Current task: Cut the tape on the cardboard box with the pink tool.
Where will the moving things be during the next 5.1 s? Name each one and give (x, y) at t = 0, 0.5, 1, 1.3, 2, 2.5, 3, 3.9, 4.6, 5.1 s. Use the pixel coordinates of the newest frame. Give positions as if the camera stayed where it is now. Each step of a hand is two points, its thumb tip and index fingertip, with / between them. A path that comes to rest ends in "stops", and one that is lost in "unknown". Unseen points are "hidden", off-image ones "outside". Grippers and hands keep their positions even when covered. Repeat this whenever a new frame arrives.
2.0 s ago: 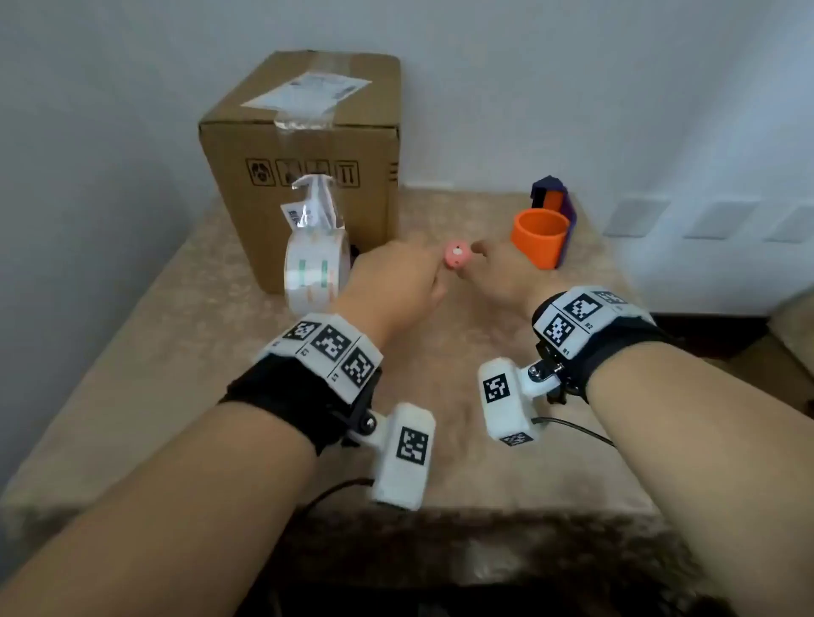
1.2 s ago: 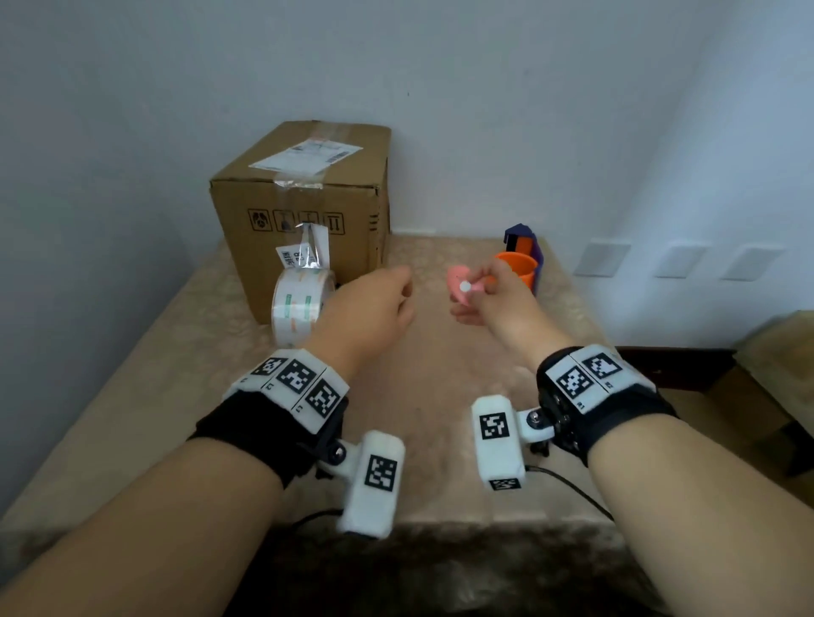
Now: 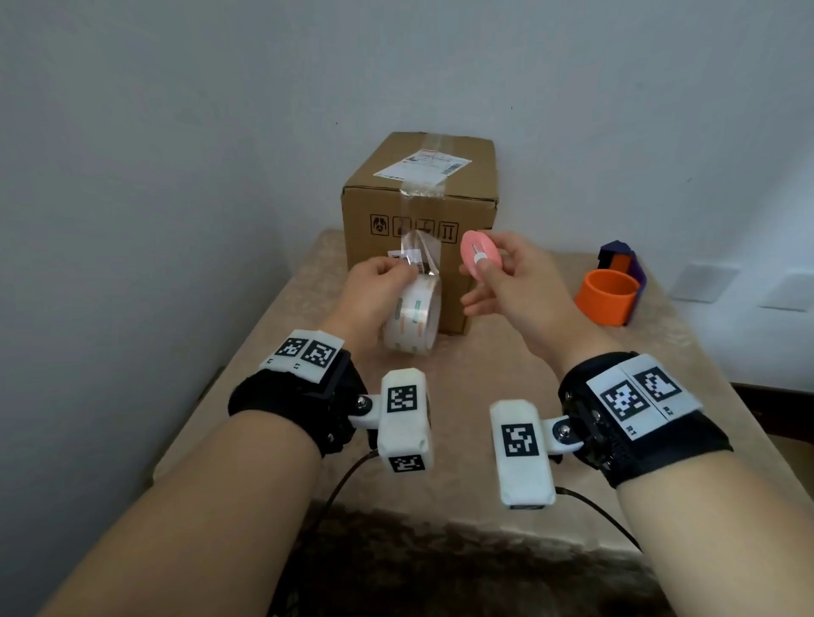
small pink cutter: (480, 254) (483, 257) (440, 271) (399, 265) (382, 276) (390, 278) (393, 283) (403, 287) (451, 279) (593, 321)
clear tape roll: (415, 313) (427, 346) (399, 334) (400, 335) (391, 333) (390, 333) (386, 337) (380, 337) (369, 355) (559, 348)
left hand: (417, 265)/(421, 272) (431, 288)/(423, 294) (395, 277)/(400, 285) (394, 278)/(405, 288) (387, 280)/(393, 290) (385, 280)/(387, 283) (390, 283)/(384, 281) (388, 282)/(394, 274) (381, 297)/(377, 280) (541, 323)/(556, 301)
right hand: (480, 256)/(473, 233) (478, 256)/(464, 236) (435, 265)/(433, 260) (409, 269)/(406, 258) (406, 275)/(400, 268) (412, 276)/(411, 275) (421, 282)/(414, 278) (415, 280)/(423, 277) (457, 278)/(449, 267) (578, 317)/(588, 302)

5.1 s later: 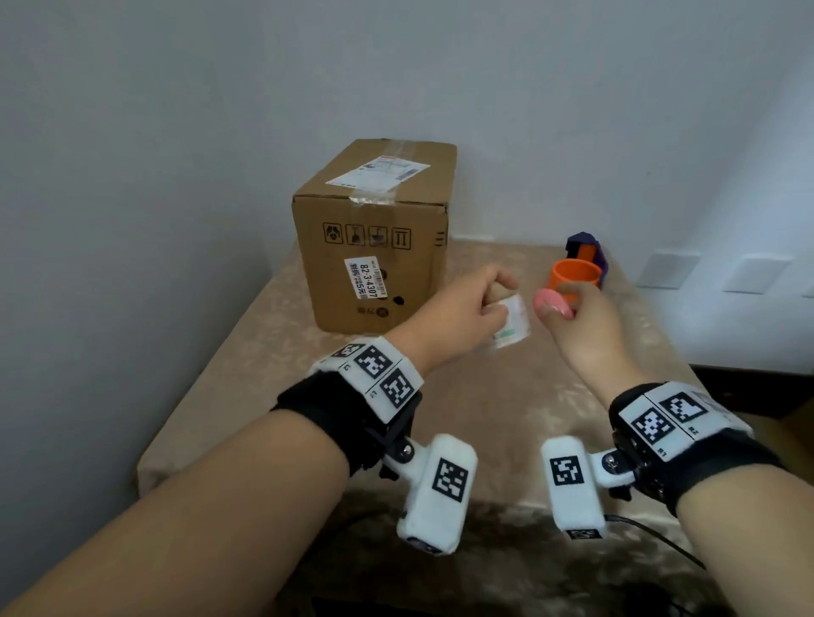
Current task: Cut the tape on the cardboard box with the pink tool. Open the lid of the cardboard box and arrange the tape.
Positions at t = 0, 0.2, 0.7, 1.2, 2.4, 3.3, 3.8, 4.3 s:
small pink cutter: (552, 303) (567, 319) (569, 337) (579, 341) stops
clear tape roll: (509, 322) (520, 315) (524, 302) (469, 307) stops
left hand: (503, 306)/(516, 285) (519, 299)/(526, 280) (522, 313)/(522, 296) (406, 240)/(400, 207) (383, 250)/(340, 198) (411, 265)/(388, 201) (418, 225)/(384, 212) (414, 283)/(393, 203)
right hand: (541, 301)/(551, 288) (553, 318)/(556, 313) (564, 322)/(578, 307) (447, 274)/(468, 231) (393, 249)/(428, 197) (422, 293)/(424, 203) (426, 282)/(424, 202) (426, 284)/(424, 202)

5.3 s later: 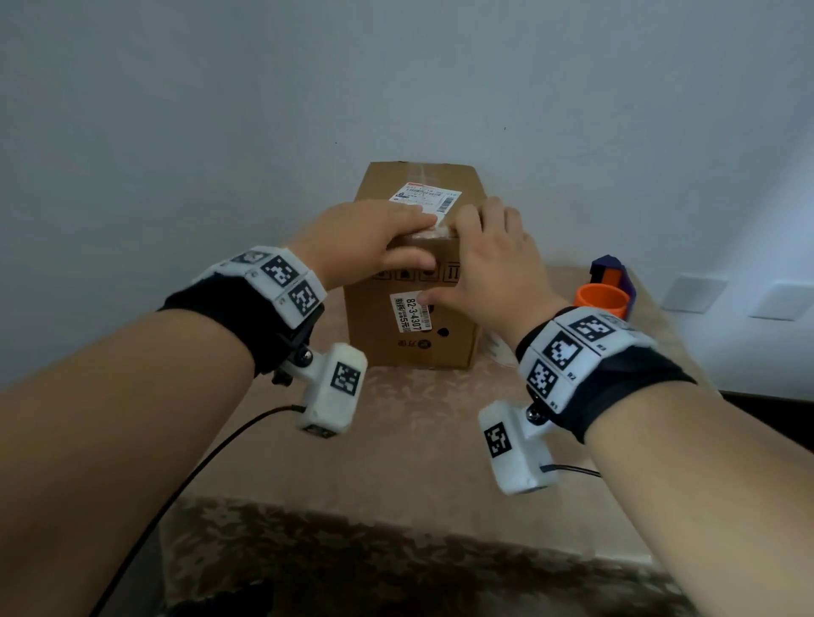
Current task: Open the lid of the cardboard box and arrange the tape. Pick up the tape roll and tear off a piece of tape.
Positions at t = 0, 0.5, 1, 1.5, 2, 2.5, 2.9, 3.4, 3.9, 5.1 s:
clear tape roll: (500, 349) (500, 349) (500, 349) (500, 349) (500, 349) (530, 336) (522, 331) (509, 337) (499, 347) (502, 351)
brown cardboard box: (418, 263) (418, 263) (380, 257) (343, 251) stops
left hand: (434, 261)/(432, 221) (429, 240)/(420, 231) (321, 215)/(326, 198) (288, 209)/(294, 195) (405, 167)/(406, 174) (514, 322)/(520, 308) (514, 343)/(516, 347) (508, 329)/(512, 334) (499, 331)/(510, 336) (507, 340)/(517, 346)
right hand: (420, 295)/(460, 232) (443, 230)/(452, 240) (420, 237)/(420, 199) (389, 246)/(386, 195) (519, 241)/(517, 207) (570, 342)/(573, 320) (511, 358)/(527, 317) (514, 337)/(522, 308) (499, 352)/(517, 312) (504, 355)/(522, 310)

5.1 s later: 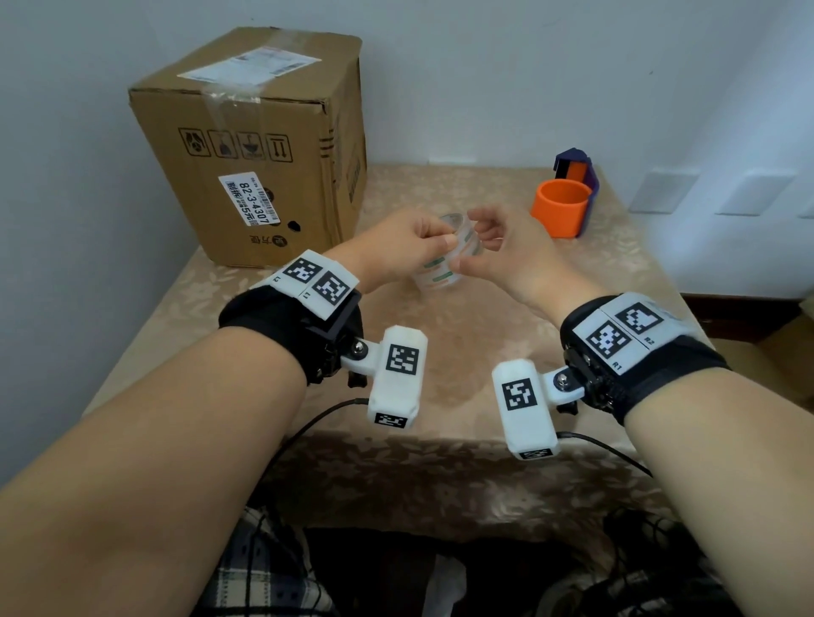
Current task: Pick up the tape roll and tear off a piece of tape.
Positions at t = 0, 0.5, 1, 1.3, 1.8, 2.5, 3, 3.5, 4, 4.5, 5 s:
clear tape roll: (446, 252) (445, 252) (436, 259) (429, 256) (424, 257) (426, 261) (424, 265) (424, 251) (431, 258) (440, 250) (440, 252)
left hand: (452, 240)/(465, 248) (450, 238)/(463, 246) (441, 242)/(455, 250) (434, 235)/(444, 248) (430, 232)/(441, 246) (434, 239)/(442, 253) (432, 248)/(446, 254) (406, 215)/(424, 231) (414, 157)/(433, 202) (416, 149)/(412, 202) (422, 151)/(413, 203)
right hand: (451, 258)/(472, 209) (451, 259)/(469, 204) (471, 226)/(466, 227) (464, 237)/(466, 234) (462, 222)/(453, 221) (461, 226)/(459, 219) (464, 236)/(459, 237) (463, 208)/(452, 208) (459, 173)/(453, 215) (465, 172)/(470, 206) (464, 172)/(472, 207)

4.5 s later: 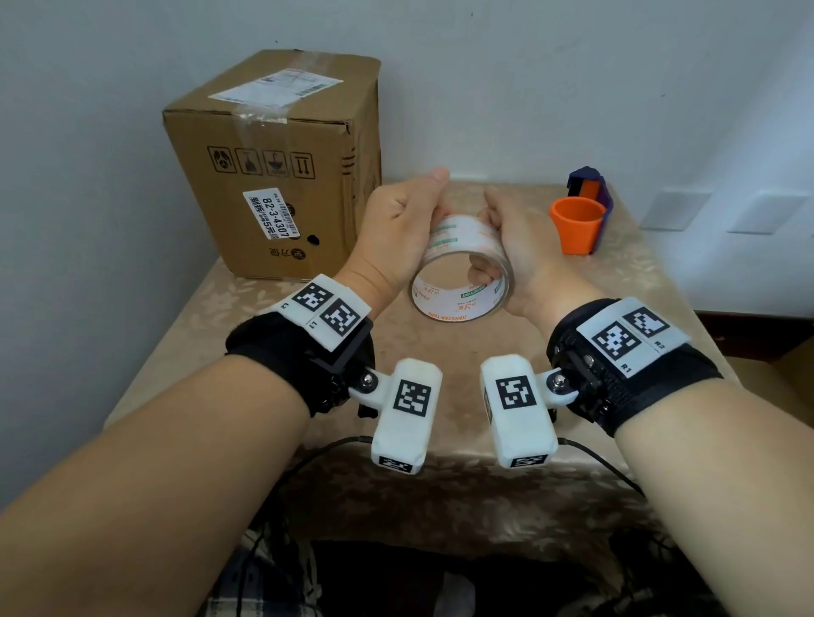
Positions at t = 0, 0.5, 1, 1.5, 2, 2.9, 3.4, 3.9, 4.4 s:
clear tape roll: (460, 268) (461, 270) (457, 271) (456, 270) (460, 254) (440, 244) (435, 247) (431, 248) (435, 267)
left hand: (437, 170)/(433, 221) (444, 173)/(434, 222) (441, 167)/(443, 226) (438, 166)/(436, 227) (441, 237)/(453, 243) (445, 221)/(445, 230) (449, 224)/(440, 232) (440, 234)/(433, 238) (442, 252)/(445, 250)
right hand: (483, 192)/(488, 225) (483, 192)/(491, 226) (481, 195)/(489, 224) (478, 196)/(485, 225) (503, 177)/(482, 204) (466, 217)/(460, 223) (457, 234)/(471, 225) (465, 227)/(473, 221) (485, 221)/(493, 220)

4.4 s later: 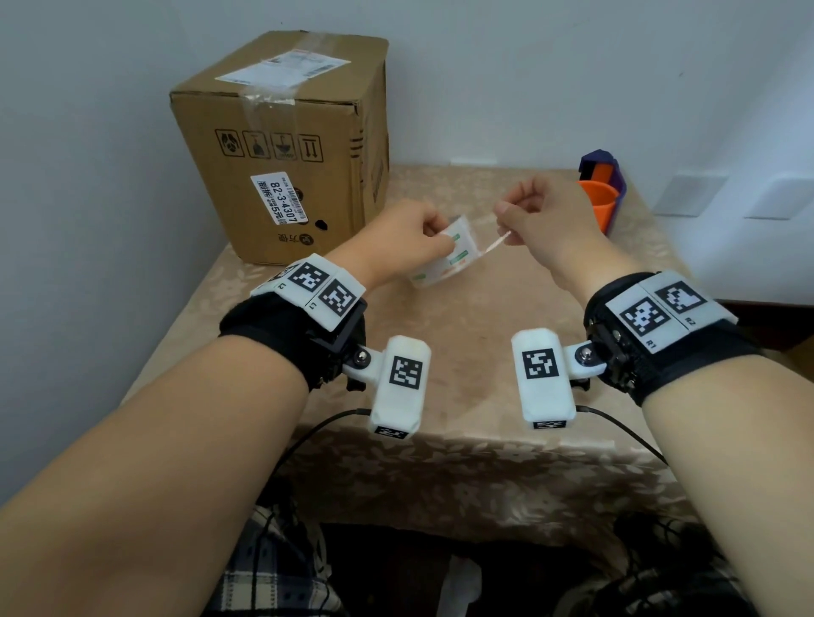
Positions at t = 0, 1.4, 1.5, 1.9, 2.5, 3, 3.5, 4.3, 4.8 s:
left hand: (451, 236)/(453, 234) (474, 228)/(461, 228) (470, 232)/(460, 227) (464, 229)/(460, 208) (480, 235)/(478, 239) (468, 225)/(477, 229) (473, 224)/(481, 229) (461, 228)/(465, 212) (466, 222)/(467, 215)
right hand: (495, 205)/(503, 203) (493, 213)/(486, 187) (491, 216)/(486, 189) (494, 212)/(489, 212) (509, 199)/(491, 205) (508, 206)/(491, 204) (486, 207)/(497, 193) (479, 202)/(484, 190) (474, 212)/(465, 205)

